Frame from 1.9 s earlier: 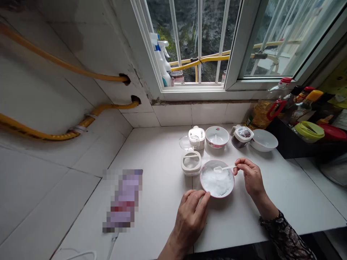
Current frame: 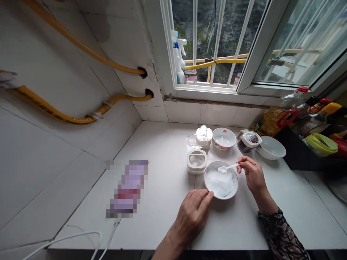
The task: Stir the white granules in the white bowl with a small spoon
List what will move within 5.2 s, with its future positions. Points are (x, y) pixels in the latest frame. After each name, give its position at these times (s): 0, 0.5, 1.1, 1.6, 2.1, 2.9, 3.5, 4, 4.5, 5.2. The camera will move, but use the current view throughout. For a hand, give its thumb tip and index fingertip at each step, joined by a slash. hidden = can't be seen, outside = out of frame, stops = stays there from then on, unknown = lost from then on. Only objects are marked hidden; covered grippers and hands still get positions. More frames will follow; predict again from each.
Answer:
small white plastic spoon: (229, 168) (203, 160) (229, 167) (226, 168) (225, 165) (212, 158) (233, 176) (234, 171) (211, 157) (231, 167)
right hand: (240, 162)/(239, 163) (217, 164)/(213, 164) (239, 164)/(235, 167) (237, 163)/(235, 165) (236, 161)/(235, 161) (227, 165)/(222, 164) (240, 169)/(238, 172) (243, 163)/(241, 164) (225, 158)/(224, 158) (242, 162)/(239, 165)

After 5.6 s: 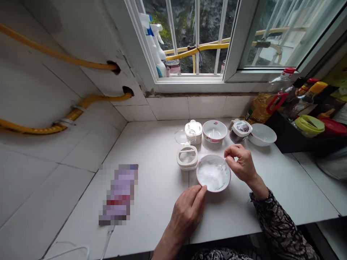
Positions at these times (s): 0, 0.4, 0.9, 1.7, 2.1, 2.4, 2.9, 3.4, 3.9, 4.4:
small white plastic spoon: (223, 162) (223, 163) (219, 158) (208, 155) (219, 164) (219, 162) (214, 156) (194, 159) (223, 167) (220, 166)
right hand: (228, 156)/(225, 160) (230, 155)/(227, 157) (230, 150)/(228, 151) (220, 156)/(216, 157) (226, 157)/(223, 161) (228, 155)/(226, 157) (226, 150)/(224, 150) (207, 162)/(199, 163) (231, 158)/(229, 163) (229, 157)/(226, 158)

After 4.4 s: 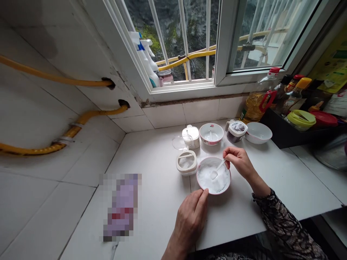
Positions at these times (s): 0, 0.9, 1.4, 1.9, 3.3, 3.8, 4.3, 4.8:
small white plastic spoon: (219, 168) (190, 163) (218, 163) (216, 168) (222, 172) (221, 165) (216, 159) (191, 164)
right hand: (226, 158)/(224, 159) (205, 166)/(197, 169) (226, 157)/(223, 161) (222, 161)/(220, 163) (227, 161)/(225, 163) (228, 155)/(227, 157) (225, 151)/(224, 151) (205, 167)/(196, 171)

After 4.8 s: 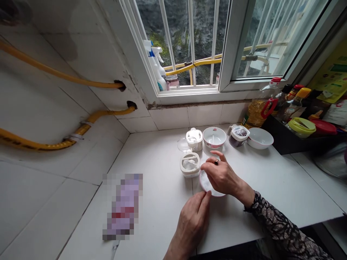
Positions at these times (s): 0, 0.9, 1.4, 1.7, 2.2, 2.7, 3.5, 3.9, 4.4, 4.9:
small white plastic spoon: (195, 165) (224, 171) (224, 169) (223, 169) (223, 168) (204, 158) (221, 170) (222, 169) stops
right hand: (209, 169)/(200, 173) (230, 163)/(228, 165) (231, 161)/(229, 162) (230, 161)/(228, 163) (231, 159)/(228, 160) (216, 159)/(213, 159) (227, 164)/(225, 169) (230, 161)/(227, 162) (231, 160)/(228, 161) (231, 159)/(229, 160)

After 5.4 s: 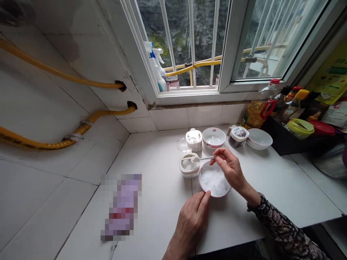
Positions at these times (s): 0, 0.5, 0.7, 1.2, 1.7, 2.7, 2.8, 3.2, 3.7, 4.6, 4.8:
small white plastic spoon: (205, 158) (213, 162) (220, 166) (220, 167) (219, 159) (217, 167) (215, 169) (220, 165) (216, 170) (206, 156) (200, 167)
right hand: (216, 157)/(214, 156) (226, 160)/(222, 163) (229, 162)/(225, 166) (228, 160)/(226, 162) (230, 156)/(229, 156) (224, 161)/(223, 164) (221, 163)/(220, 166) (226, 157)/(224, 160) (223, 163)/(221, 165) (217, 155)/(215, 154) (209, 166)/(204, 170)

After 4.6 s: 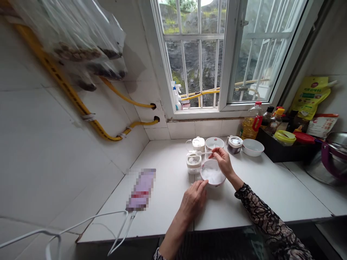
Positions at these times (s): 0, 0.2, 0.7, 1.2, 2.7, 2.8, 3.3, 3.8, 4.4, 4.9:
small white plastic spoon: (205, 153) (200, 160) (223, 166) (220, 167) (201, 155) (199, 161) (219, 165) (211, 166) (213, 161) (201, 155)
right hand: (213, 152)/(212, 152) (207, 159)/(203, 162) (226, 156)/(225, 159) (224, 156)/(222, 158) (208, 155)/(206, 155) (205, 160)/(201, 161) (221, 158)/(219, 159) (216, 161)/(214, 163) (220, 156)/(218, 157) (209, 154)/(207, 155)

